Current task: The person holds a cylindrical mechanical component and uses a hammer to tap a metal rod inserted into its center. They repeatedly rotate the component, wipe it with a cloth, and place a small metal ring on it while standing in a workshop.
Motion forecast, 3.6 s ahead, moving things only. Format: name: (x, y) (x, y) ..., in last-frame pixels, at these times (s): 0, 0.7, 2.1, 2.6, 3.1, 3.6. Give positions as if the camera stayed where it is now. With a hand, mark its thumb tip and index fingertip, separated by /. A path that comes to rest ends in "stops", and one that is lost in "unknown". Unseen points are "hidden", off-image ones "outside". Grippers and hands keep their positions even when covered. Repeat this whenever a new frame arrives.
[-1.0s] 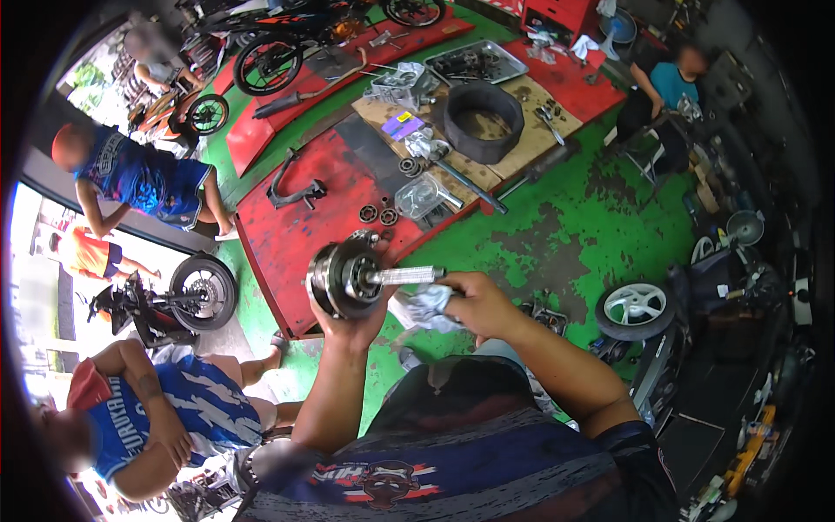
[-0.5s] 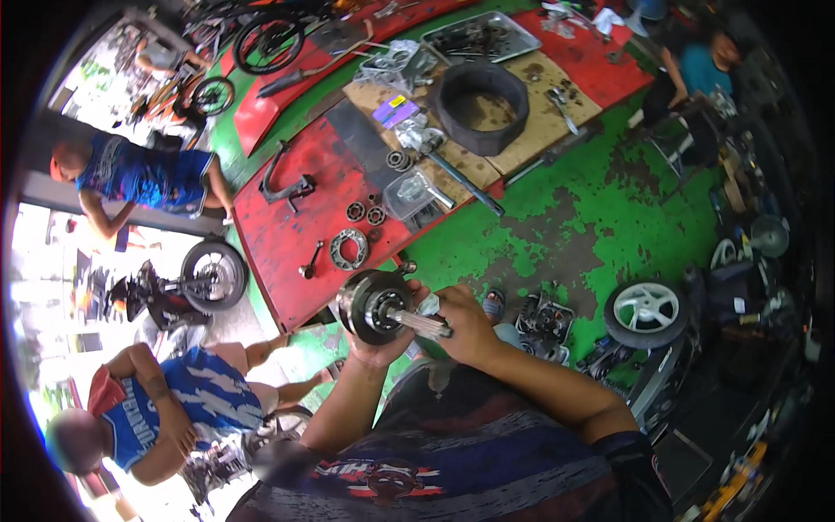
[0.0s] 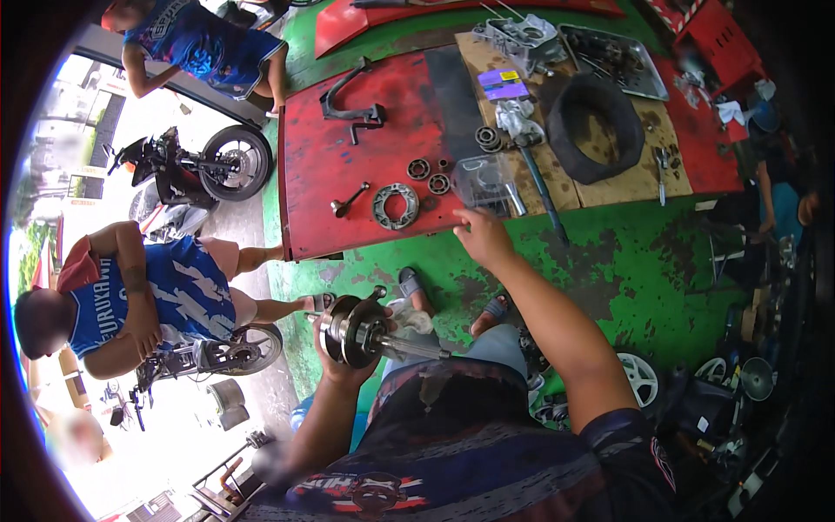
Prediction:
steel crankshaft assembly: (359, 331) (314, 327) (502, 237) (526, 224) (538, 163) (514, 157)
white wiping cloth: (408, 317) (335, 305) hidden hidden (490, 217) (438, 225)
small metal ring: (444, 164) (444, 164) (549, 240) (583, 175) (565, 150) (537, 141)
left hand: (318, 311)/(363, 299) (285, 313)/(314, 304) (489, 194)/(512, 208) (511, 190)/(533, 206) (500, 152)/(504, 173) (475, 206)/(464, 195)
right hand: (455, 236)/(454, 213) (456, 186)/(469, 170) (534, 207)/(518, 227) (567, 188)/(559, 189) (546, 159)/(554, 156) (522, 148)/(529, 147)

